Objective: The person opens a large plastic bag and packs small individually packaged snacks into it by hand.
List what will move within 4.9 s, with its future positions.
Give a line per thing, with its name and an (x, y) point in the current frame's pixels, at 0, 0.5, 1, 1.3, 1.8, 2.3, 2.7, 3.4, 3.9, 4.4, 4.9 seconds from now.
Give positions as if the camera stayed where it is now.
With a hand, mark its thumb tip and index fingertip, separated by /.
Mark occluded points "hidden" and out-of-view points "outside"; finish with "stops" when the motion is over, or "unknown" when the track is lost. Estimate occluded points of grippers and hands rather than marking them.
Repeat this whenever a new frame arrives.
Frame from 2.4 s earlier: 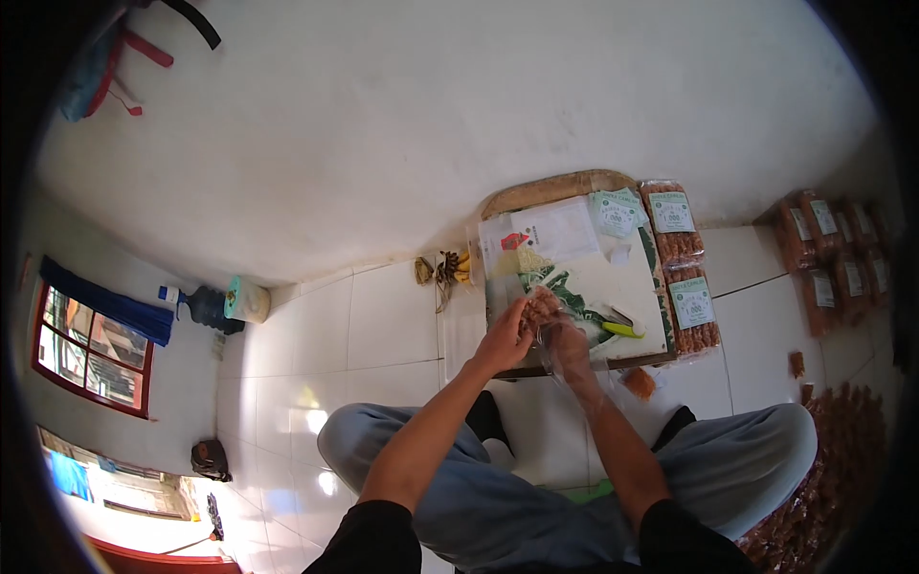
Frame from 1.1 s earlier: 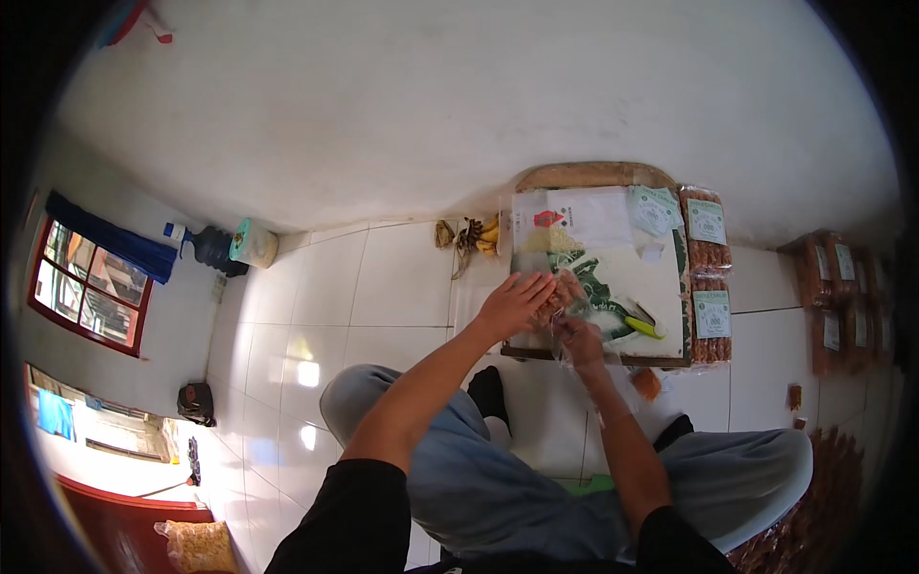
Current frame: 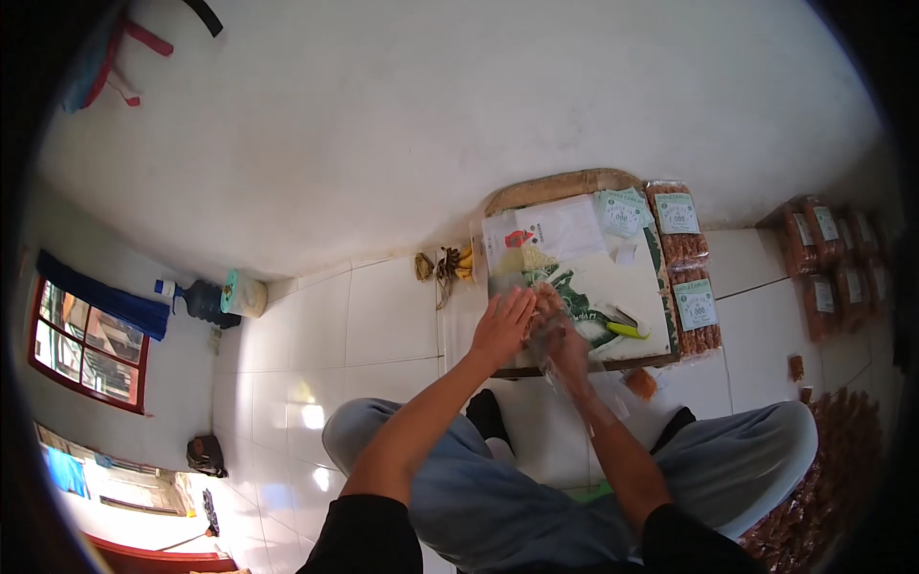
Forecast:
handful of small snack packets: hidden hidden hidden hidden hidden hidden hidden (781, 467) (781, 467) (789, 448) (764, 467)
left hand: (523, 333)/(533, 296) (519, 333)/(536, 294) (525, 323)/(556, 285) (518, 322)/(560, 283) (525, 328)/(563, 287) (529, 328)/(560, 284) (528, 327)/(552, 278) (522, 341)/(564, 275) (545, 369)/(574, 302) (571, 369)/(587, 308) (569, 370)/(578, 310)
right hand: (552, 328)/(552, 315) (555, 318)/(557, 306) (551, 327)/(559, 296) (552, 337)/(551, 316) (540, 345)/(539, 334) (543, 346)/(533, 334) (566, 358)/(564, 337) (655, 370)/(639, 374) (750, 439)/(761, 430) (761, 448)/(768, 447) (730, 469)/(751, 467)

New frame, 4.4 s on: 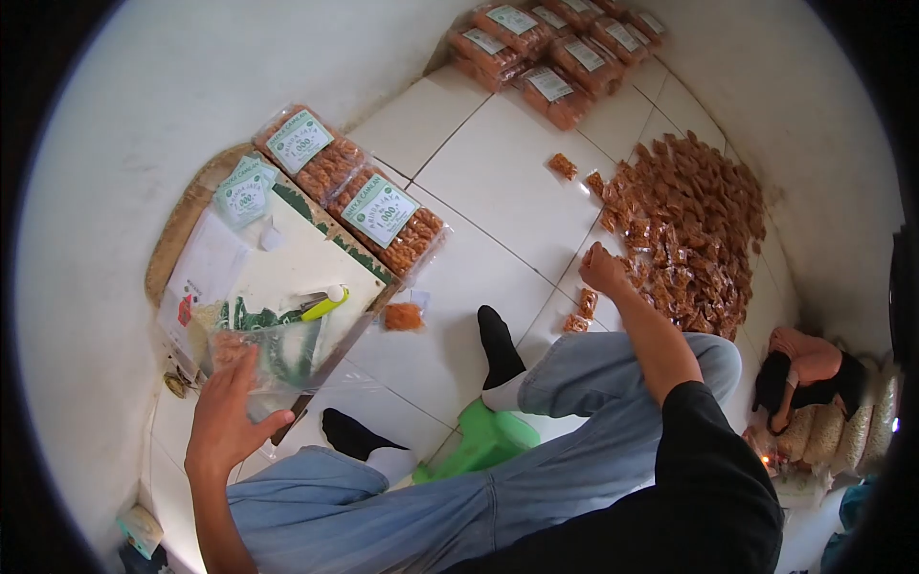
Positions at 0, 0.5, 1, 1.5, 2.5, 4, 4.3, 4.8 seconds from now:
large clear plastic bag: (273, 359) (272, 357) (252, 350) (252, 350) (252, 350) (282, 346) (279, 351) (270, 354)
handful of small snack packets: (617, 267) (603, 293) (140, 549) hidden hidden (286, 530) (302, 547) (546, 222)
left hand: (287, 422)/(248, 349) (285, 426)/(245, 360) (296, 363)/(288, 332) (178, 376)/(224, 376) (196, 449)/(190, 406) (379, 387)/(374, 398) (381, 392)/(378, 401) (445, 384)/(431, 398)
right hand: (585, 263)/(593, 254) (571, 299)/(592, 278) (406, 279)/(395, 215) (248, 446)/(172, 438) (232, 483)/(190, 427) (380, 369)/(382, 334) (393, 374)/(397, 343) (541, 214)/(542, 215)

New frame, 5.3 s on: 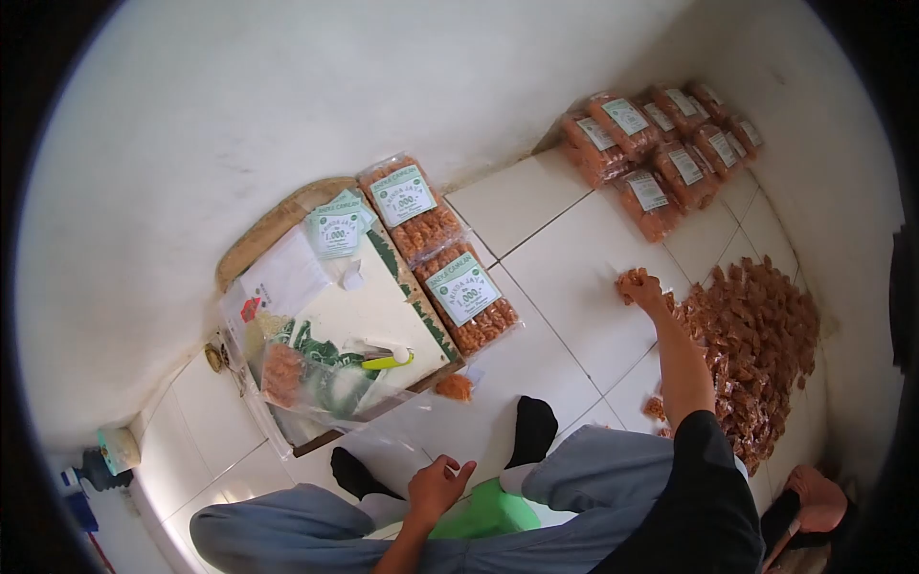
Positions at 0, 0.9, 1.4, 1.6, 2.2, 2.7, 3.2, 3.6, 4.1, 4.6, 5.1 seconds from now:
handful of small snack packets: (630, 284) (300, 480) (290, 500) (306, 499) (343, 494) (393, 507) (405, 501) (400, 500) (451, 475) (430, 437) (399, 423)
left hand: (474, 466)/(454, 471) (252, 482)/(280, 437) (263, 487)/(283, 466) (277, 477)/(298, 471) (301, 470)/(331, 462) (375, 474)/(392, 474) (379, 462)/(396, 467) (374, 460)/(400, 465) (398, 459)/(396, 466) (412, 453)/(406, 460) (408, 458)/(404, 462)
right hand: (616, 281)/(621, 283) (341, 513)/(311, 477) (310, 529)/(275, 488) (329, 527)/(292, 493) (348, 527)/(331, 481) (395, 525)/(372, 492) (409, 518)/(397, 487) (413, 522)/(396, 507) (455, 491)/(457, 455) (426, 455)/(435, 414) (409, 429)/(404, 415)

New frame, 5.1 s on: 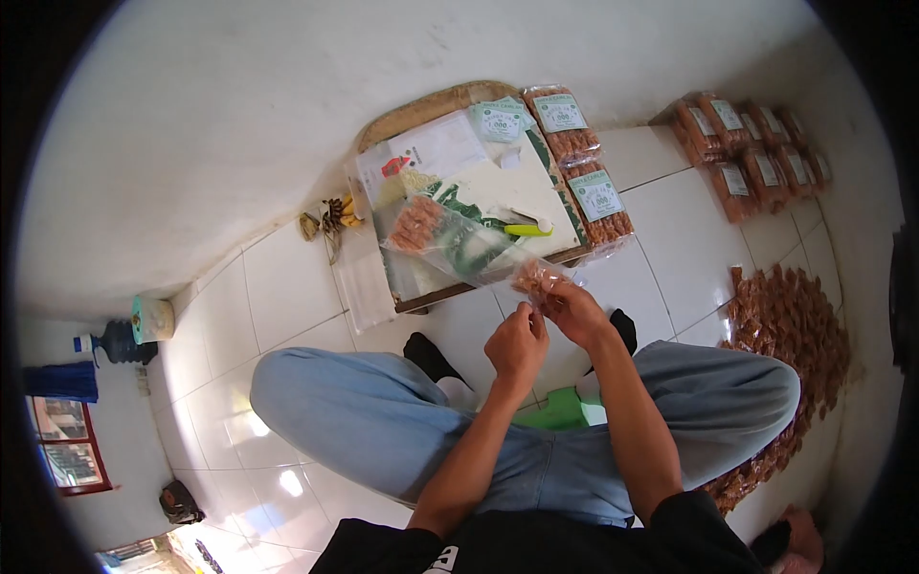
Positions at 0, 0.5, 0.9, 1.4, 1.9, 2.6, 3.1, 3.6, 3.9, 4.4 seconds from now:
handful of small snack packets: (536, 278) (479, 258) (474, 251) (470, 254) (459, 252) (456, 252) (451, 248) (449, 248) (448, 245) hidden
left hand: (536, 312)/(530, 317) (538, 314)/(532, 318) (538, 315)/(529, 316) (550, 266)/(541, 252) (564, 270)/(561, 262) (439, 247)/(413, 217) (464, 272)/(412, 219) (468, 272)/(406, 218) (471, 267)/(411, 216) (451, 214)/(416, 194)
right hand: (547, 283)/(540, 274) (490, 267)/(488, 250) (479, 266)/(476, 238) (482, 272)/(476, 245) (471, 277)/(466, 242) (475, 278)/(467, 235) (468, 269)/(463, 238) (474, 272)/(457, 240) (468, 261)/(451, 235) (459, 236)/(454, 230)

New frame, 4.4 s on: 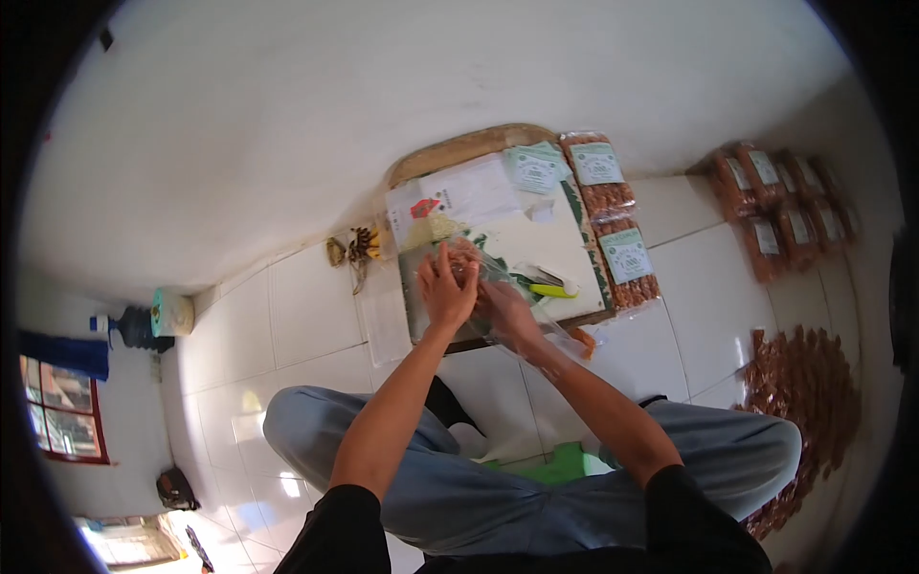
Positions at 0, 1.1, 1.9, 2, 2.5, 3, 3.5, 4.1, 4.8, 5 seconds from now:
handful of small snack packets: hidden (733, 420) (672, 424) (678, 410) (674, 314) (571, 319) (575, 356) (571, 362) (611, 384) (599, 389)
left hand: (476, 268)/(443, 243) (469, 262)/(440, 238) (471, 262)/(439, 239) (470, 263)/(438, 238) (473, 258)/(436, 235) (516, 307)/(576, 291) (498, 330)/(559, 338) (521, 334)/(579, 336) (589, 368)/(597, 369) (606, 381)/(597, 363)
right hand: (483, 292)/(479, 284) (715, 430)/(730, 410) (673, 413)/(677, 414) (677, 402)/(686, 399) (667, 332)/(683, 278) (547, 337)/(568, 294) (594, 368)/(608, 316) (592, 374)/(602, 342) (599, 398)/(625, 364) (597, 407)/(622, 373)

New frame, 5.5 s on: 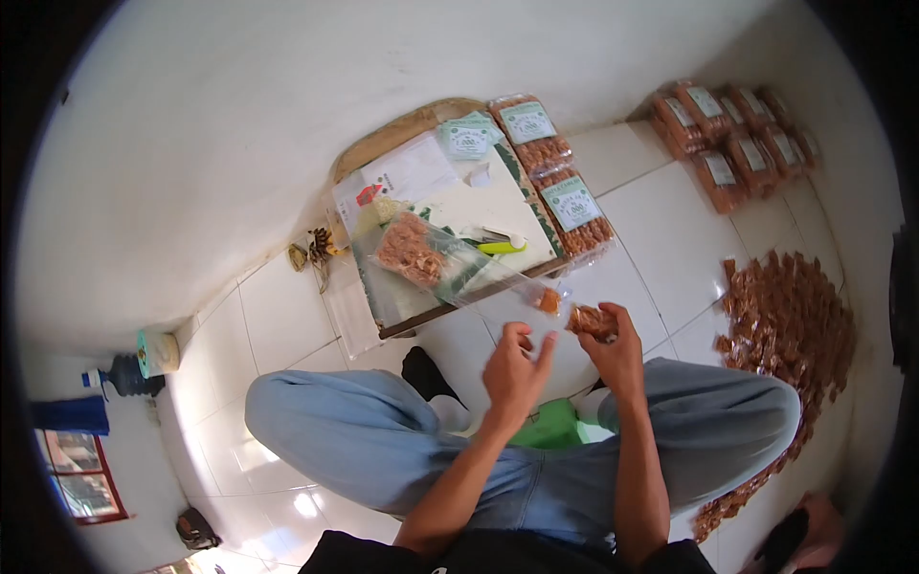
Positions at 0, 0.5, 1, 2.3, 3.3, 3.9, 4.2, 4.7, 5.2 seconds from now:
large clear plastic bag: (438, 261) (446, 267) (446, 266) (462, 276) (460, 280) (467, 274) (467, 279) stops
handful of small snack packets: (422, 263) (424, 262) (423, 260) hidden (443, 283) (449, 293) (448, 298) stops
handful of small snack packets: (590, 321) (524, 309) (469, 272) (472, 266) (480, 269) (483, 265) (477, 273) (471, 275) (470, 280)
left hand: (558, 339)/(527, 334) (512, 329)/(505, 333) (515, 329)/(506, 332) (445, 266)/(439, 263) (436, 259)/(426, 232) (442, 253)/(446, 247) (441, 255)/(446, 247) (450, 253)/(452, 248) (460, 255)/(463, 252)
right hand: (584, 333)/(603, 306) (520, 310)/(521, 307) (482, 273)/(472, 275) (481, 276)/(498, 256) (474, 276)/(473, 266) (498, 277)/(509, 264) (488, 277)/(494, 266) (474, 264)/(473, 259) (470, 277)/(458, 264)

